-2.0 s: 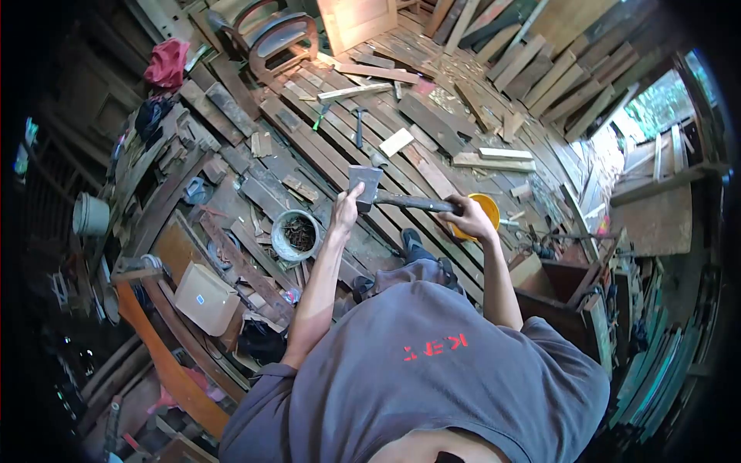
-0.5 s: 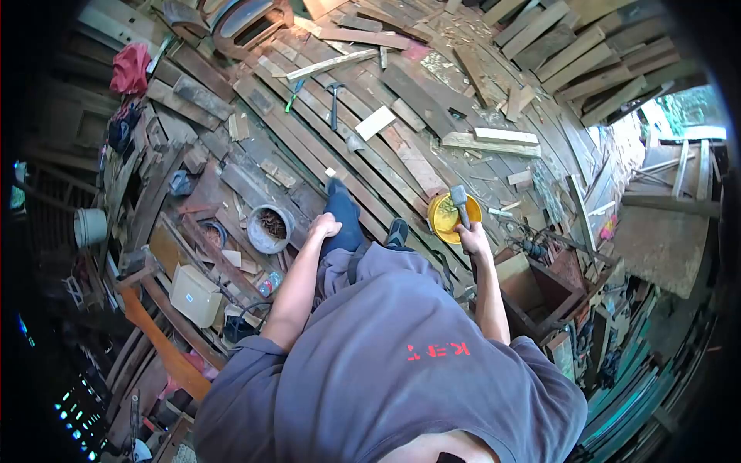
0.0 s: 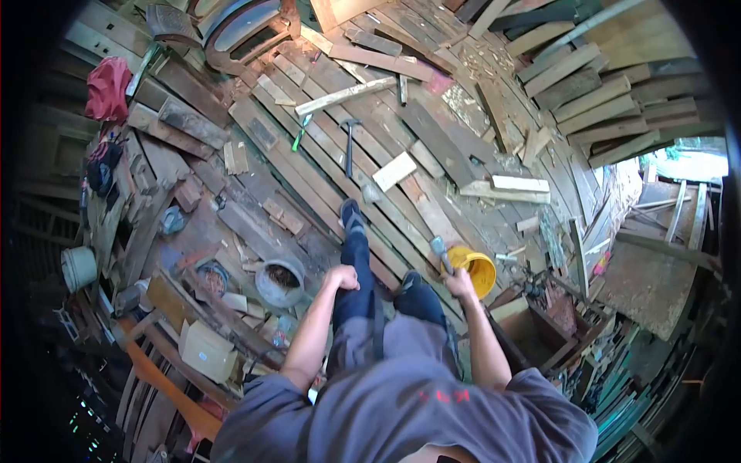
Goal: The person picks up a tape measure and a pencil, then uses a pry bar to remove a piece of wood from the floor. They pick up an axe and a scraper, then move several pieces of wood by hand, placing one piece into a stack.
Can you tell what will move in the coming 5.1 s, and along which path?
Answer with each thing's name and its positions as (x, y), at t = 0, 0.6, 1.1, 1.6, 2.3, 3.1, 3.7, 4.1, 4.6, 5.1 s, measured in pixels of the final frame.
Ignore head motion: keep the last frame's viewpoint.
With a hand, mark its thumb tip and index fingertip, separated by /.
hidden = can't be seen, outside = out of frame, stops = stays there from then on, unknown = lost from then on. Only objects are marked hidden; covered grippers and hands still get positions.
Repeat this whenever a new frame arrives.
axe with dark handle: (445, 262) (370, 206) (330, 190) (324, 190) stops
small grey sharpening stone: (370, 192) (370, 192) (370, 192) (368, 187) (323, 194) (323, 200) (323, 200) (323, 200) hidden hidden
left hand: (358, 290)/(352, 286) (370, 203)/(373, 208) (325, 183)/(329, 186) (322, 190)/(318, 196) (326, 193)/(320, 199) (337, 214)/(329, 215) (320, 210)/(311, 211) (315, 227)/(319, 231) (329, 211)/(327, 211) (326, 170)/(325, 173)
right hand: (443, 274)/(450, 277) (370, 219)/(378, 219) (373, 205)/(372, 208) (375, 186)/(373, 189) (384, 187)/(384, 189) (400, 203)/(399, 207) (450, 206)/(447, 208) (496, 278)/(492, 281) (466, 306)/(464, 307) (461, 313)/(457, 314)

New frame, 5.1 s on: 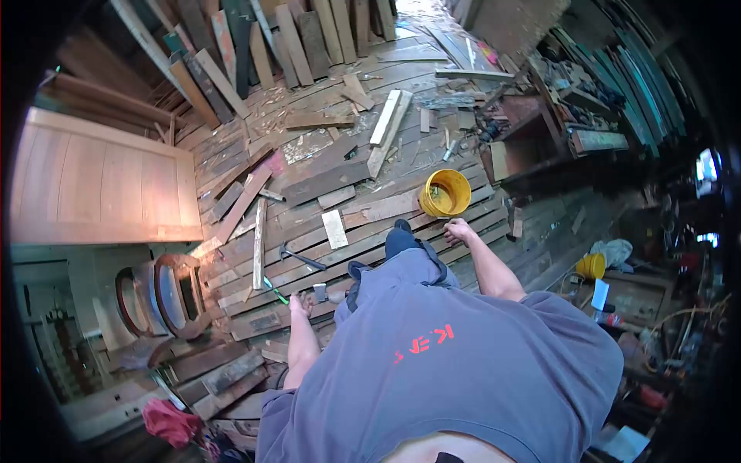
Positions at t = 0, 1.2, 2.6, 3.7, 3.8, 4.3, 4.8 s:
left hand: (296, 290)/(299, 291) (314, 189)/(314, 195) (399, 46)/(400, 50) (415, 34)/(413, 39) (417, 27)/(416, 31) (431, 26)/(431, 27) (430, 43)/(429, 44)
right hand: (445, 227)/(445, 230) (456, 190)/(454, 195) (494, 73)/(493, 76) (489, 73)/(489, 74) (488, 62)/(487, 64) (459, 54)/(458, 57) (442, 68)/(443, 74)

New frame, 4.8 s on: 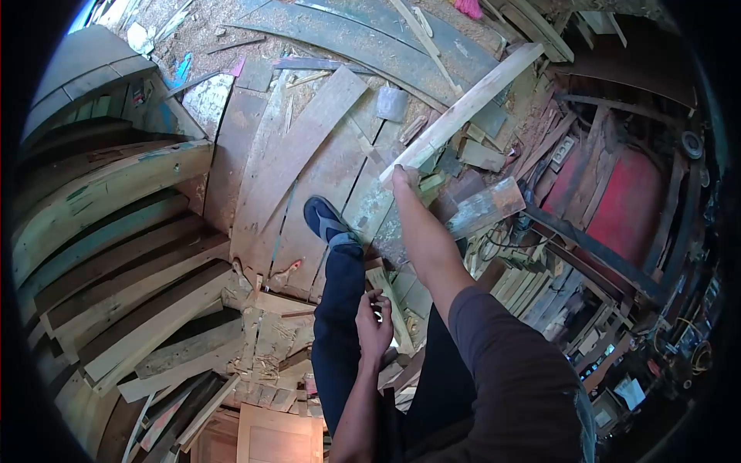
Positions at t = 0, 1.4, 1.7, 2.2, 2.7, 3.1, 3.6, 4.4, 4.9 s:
long pale wooden beam: (463, 112) outside outside outside (112, 399) (60, 326) (40, 295) (89, 244) (126, 184)
left hand: (387, 301)/(383, 296) outside outside outside outside/(157, 446) (136, 456)/(137, 430) (94, 429)/(91, 402) (140, 455)/(137, 426) outside/(177, 447)
right hand: (392, 164)/(402, 170) outside outside outside (88, 398)/(100, 407) (39, 312)/(57, 339) unknown

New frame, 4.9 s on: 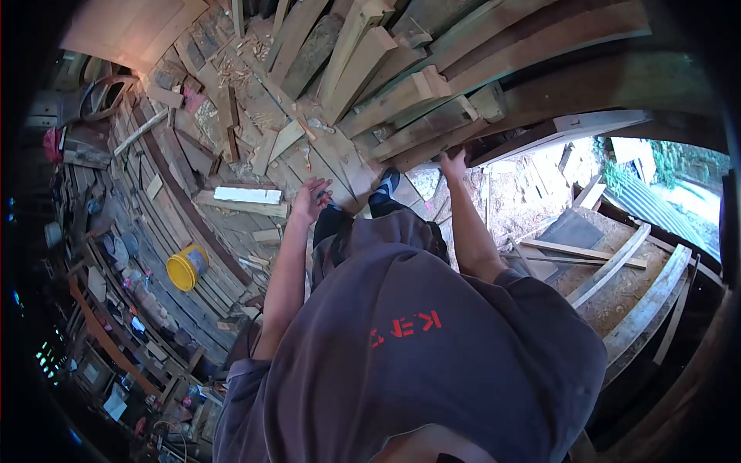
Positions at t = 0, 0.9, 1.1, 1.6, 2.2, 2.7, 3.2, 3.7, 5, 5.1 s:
short pale yellowish plank: (286, 139) (286, 139) (286, 139) (282, 144) (274, 148) (285, 130) (308, 96) (317, 85) stops
short pinkish-brown plank: (264, 152) (264, 152) (264, 152) (264, 152) (264, 152) (264, 152) (264, 152) (264, 152) (262, 144) (270, 131)
left hand: (313, 178)/(325, 180) (218, 198)/(229, 195) (223, 193)/(232, 190) (286, 173)/(286, 173) (279, 177)/(279, 177) (284, 178)/(283, 179) (288, 172)/(287, 172) stops
right hand: (442, 152)/(467, 148) (329, 165)/(335, 163) (297, 147)/(305, 142) (289, 132)/(286, 125) (281, 145)/(272, 129) (294, 133)/(288, 112) (311, 85)/(302, 78) (292, 120)/(286, 111) (260, 134)/(262, 129) (269, 121)/(272, 115)

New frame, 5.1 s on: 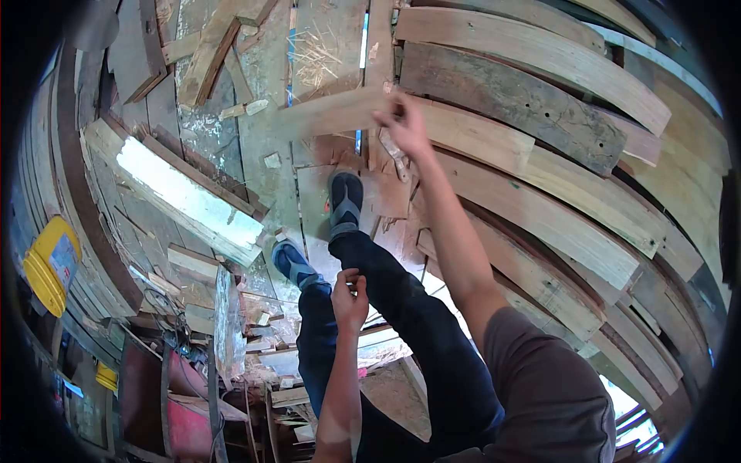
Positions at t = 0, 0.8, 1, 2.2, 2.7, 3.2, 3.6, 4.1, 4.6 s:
short pinkish-brown plank: (333, 112) (436, 120) stops
metal scraper with wide blade: (396, 157) (396, 157) (396, 154) (315, 266) (302, 262) (304, 258) (305, 256) (296, 258) (299, 270)
small thin wood stick: (372, 143) (372, 143) (372, 143) (372, 143) (371, 137) (370, 130) (361, 108) (357, 108) (340, 154)
left hand: (363, 276)/(356, 272) (371, 277)/(366, 272) (369, 277)/(364, 273) (331, 269)/(337, 264) (324, 271)/(330, 270) (329, 268)/(334, 266) (330, 265)/(335, 265) (322, 269)/(328, 269) (327, 287)/(327, 283)
right hand: (376, 114)/(388, 105) (424, 179)/(432, 175) (407, 178)/(412, 175) (348, 284)/(346, 271) (372, 164)/(382, 155) (366, 150)/(375, 143) (354, 115)/(371, 111) (352, 117)/(364, 116) (328, 164)/(326, 166)

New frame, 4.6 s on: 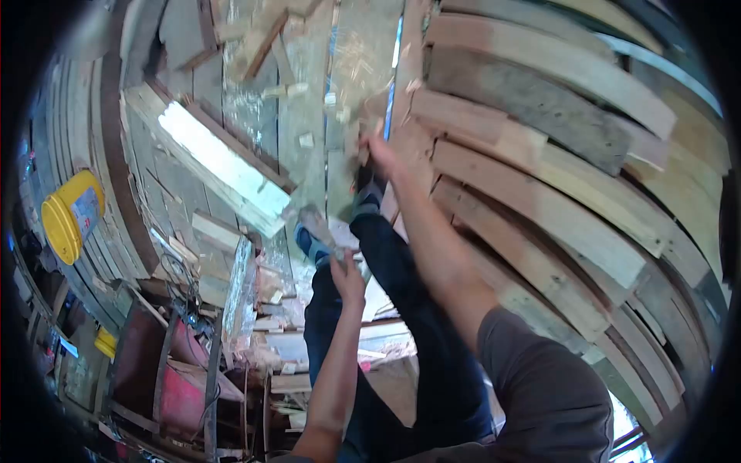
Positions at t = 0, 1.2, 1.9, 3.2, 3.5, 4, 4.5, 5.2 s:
metal scraper with wide blade: (323, 234) (563, 403) outside outside outside outside outside hidden
left hand: (347, 251)/(347, 249) (560, 386)/(550, 367) (557, 450)/(552, 438) outside outside outside outside (244, 447)/(249, 441)
right hand: (360, 140)/(358, 143) (418, 427)/(411, 421) (587, 447)/(585, 443) outside outside outside (397, 454)/(400, 449) (437, 439)/(433, 435)

